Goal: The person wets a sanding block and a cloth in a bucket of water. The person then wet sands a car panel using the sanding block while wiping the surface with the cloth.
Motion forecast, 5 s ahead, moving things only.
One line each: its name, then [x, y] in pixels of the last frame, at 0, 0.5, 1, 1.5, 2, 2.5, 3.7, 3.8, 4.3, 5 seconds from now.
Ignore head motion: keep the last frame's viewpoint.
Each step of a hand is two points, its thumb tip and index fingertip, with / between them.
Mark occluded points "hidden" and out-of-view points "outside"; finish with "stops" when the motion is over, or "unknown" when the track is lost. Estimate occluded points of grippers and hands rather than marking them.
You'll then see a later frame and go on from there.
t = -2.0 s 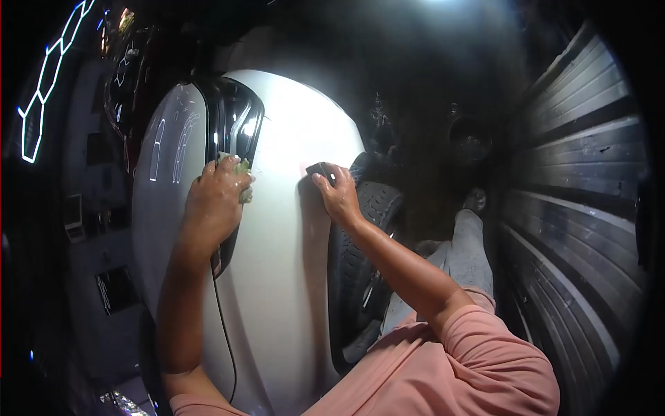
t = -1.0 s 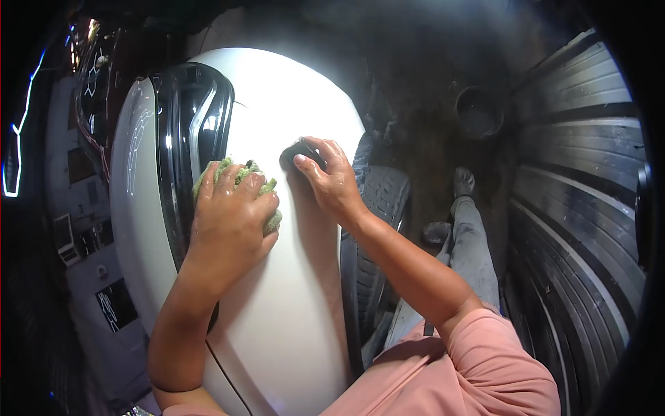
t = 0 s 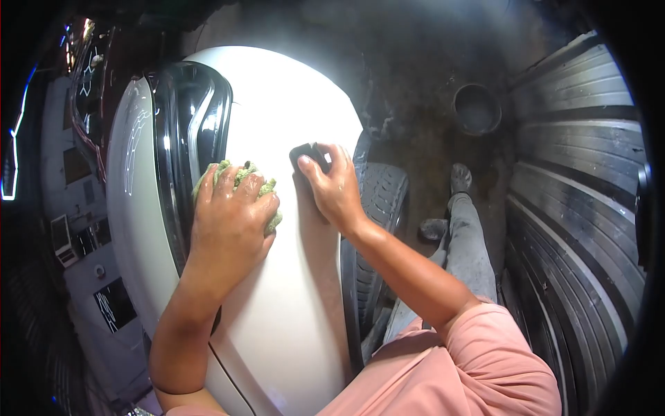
black sanding block: [313, 164] [317, 193] [308, 163] [316, 187] [305, 157] [318, 190] [308, 165] [317, 197] [304, 162] [314, 171]
green cloth: [241, 184] [239, 178] [239, 177] [241, 178] [240, 177] [241, 178] [243, 178] [243, 177] [253, 164] [238, 206]
left hand: [264, 225]/[268, 201] [254, 221]/[264, 191] [255, 219]/[264, 190] [257, 220]/[266, 191] [257, 220]/[266, 191] [257, 219]/[265, 191] [266, 213]/[263, 192] [264, 213]/[263, 192] [270, 204]/[276, 178] [262, 235]/[261, 215]
right hand: [304, 169]/[316, 159] [305, 181]/[317, 173] [300, 159]/[315, 152] [302, 172]/[315, 163] [297, 157]/[310, 148] [302, 180]/[314, 169] [300, 184]/[303, 158] [303, 200]/[306, 172] [299, 177]/[299, 149] [310, 189]/[300, 154]

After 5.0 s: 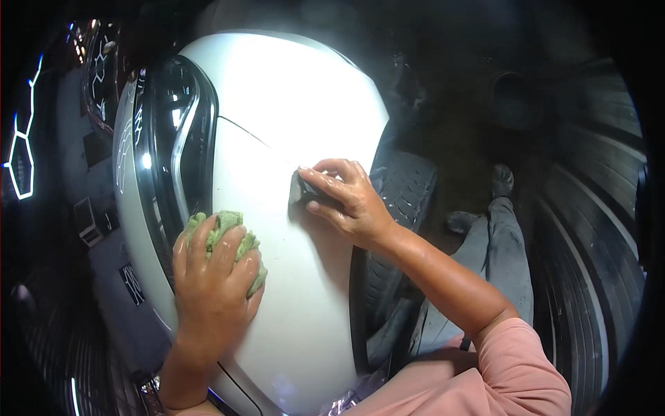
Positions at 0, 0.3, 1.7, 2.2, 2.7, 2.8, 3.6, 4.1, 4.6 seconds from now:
black sanding block: [314, 190] [319, 198] [303, 169] [323, 196] [411, 118] [388, 149] [308, 216] [302, 203] [285, 180]
green cloth: [224, 241] [223, 234] [228, 223] [229, 221] [228, 216] [223, 217] stops
left hand: [252, 270]/[248, 253] [252, 262]/[249, 248] [251, 244]/[256, 227] [251, 243]/[255, 225] [253, 255]/[257, 232] [252, 254]/[255, 232] [251, 250]/[252, 230] stops
right hand: [311, 210]/[296, 171] [321, 217]/[302, 180] [313, 189]/[293, 161] [323, 208]/[305, 178] [404, 99]/[412, 96] [378, 128]/[387, 122] [296, 209]/[308, 181] [287, 198]/[301, 168] [278, 194]/[290, 163]

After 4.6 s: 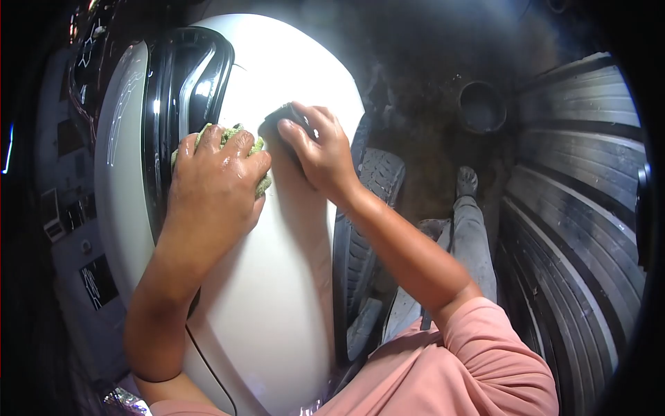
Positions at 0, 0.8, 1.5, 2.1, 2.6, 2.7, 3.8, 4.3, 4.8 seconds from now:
black sanding block: [291, 127] [305, 164] [311, 159] [302, 116] [303, 141] [311, 171] [304, 160] [304, 153] [301, 118]
right hand: [284, 136]/[295, 115] [289, 163]/[298, 136] [299, 158]/[310, 136] [296, 112]/[308, 104] [297, 133]/[310, 123] [302, 161]/[315, 148] [295, 163]/[304, 139] [295, 154]/[304, 130] [293, 128]/[304, 112]

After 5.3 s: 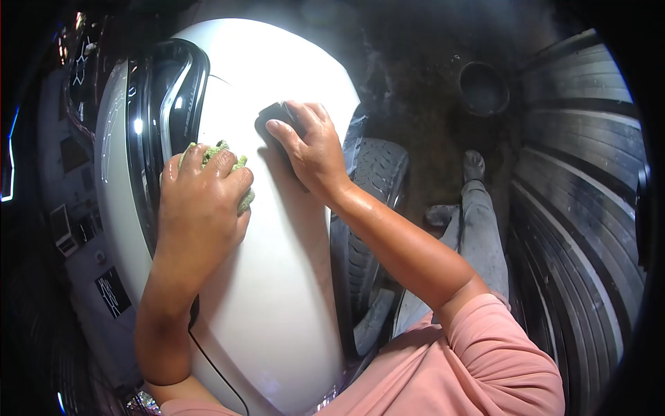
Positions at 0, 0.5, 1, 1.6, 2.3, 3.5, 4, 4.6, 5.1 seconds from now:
black sanding block: [283, 125] [291, 135] [296, 191] [301, 151] [290, 149] [285, 163] [292, 168] [403, 156] [515, 165]
green cloth: [216, 162] [213, 167] [209, 165] [209, 166] [210, 163] [197, 169] [203, 166] [268, 148] [514, 108]
left hand: [235, 199]/[240, 179] [237, 206]/[241, 187] [234, 199]/[242, 183] [234, 200]/[240, 185] [235, 199]/[243, 180] [228, 189]/[234, 186] [231, 197]/[239, 182] [290, 140]/[275, 121] [498, 168]/[424, 95]
right hand: [272, 125]/[287, 105] [282, 140]/[297, 124] [283, 182]/[298, 160] [291, 151]/[303, 139] [281, 149]/[293, 133] [268, 163]/[280, 136] [274, 168]/[285, 142] [400, 169]/[411, 100] [513, 150]/[513, 96]

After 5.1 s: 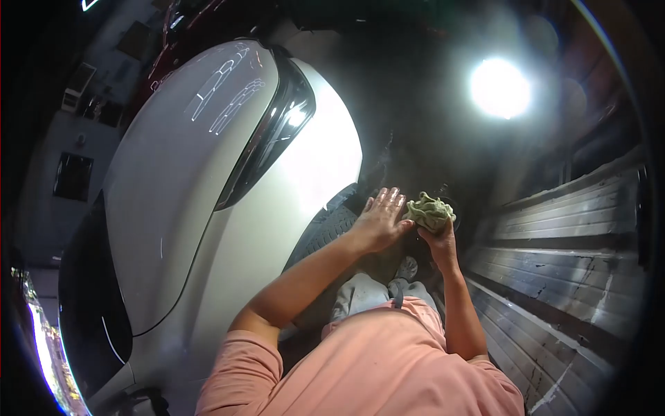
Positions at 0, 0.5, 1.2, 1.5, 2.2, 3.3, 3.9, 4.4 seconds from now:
black sanding block: [419, 233] [475, 257] [474, 260] [472, 262] [465, 266] [330, 218] [310, 210] [317, 205]
green cloth: [429, 212] [489, 219] [490, 227] [490, 229] [477, 230] [238, 158] [266, 175] [277, 168]
left hand: [407, 221]/[396, 192] [321, 186]/[321, 157] [324, 208]/[324, 175] unknown
right hand: [421, 227]/[432, 208] [478, 234]/[497, 221] [479, 243]/[500, 229] [478, 244]/[498, 229] [465, 245]/[483, 229] [331, 202]/[337, 205] [316, 194]/[322, 197] [326, 189]/[328, 194]

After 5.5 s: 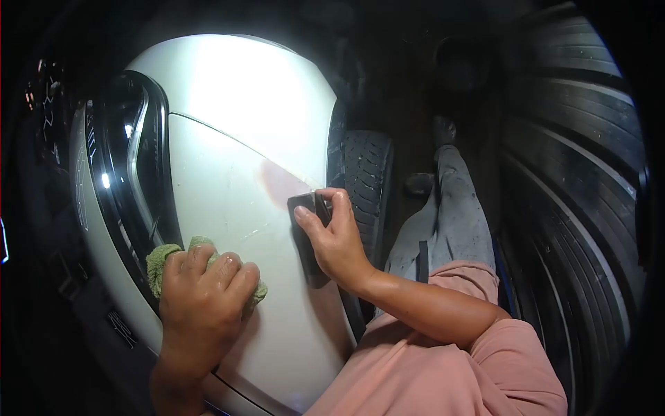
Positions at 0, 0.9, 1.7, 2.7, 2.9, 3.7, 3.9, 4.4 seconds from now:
black sanding block: [309, 227] [309, 212] [315, 230] [305, 224] [299, 235] [301, 209] [304, 201] [299, 220]
green cloth: [197, 266] [198, 264] [199, 259] [196, 259] [196, 259] [194, 251] stops
left hand: [237, 288]/[245, 276] [240, 281]/[244, 270] [238, 281]/[245, 268] [235, 287]/[249, 271] [236, 284]/[249, 265] [239, 274]/[255, 256] stops
right hand: [299, 212]/[314, 201] [299, 204]/[313, 193] [306, 216]/[316, 204] [295, 201]/[307, 190] [289, 210]/[304, 193] [289, 200]/[302, 186] [290, 191]/[304, 177] [289, 201]/[302, 185]

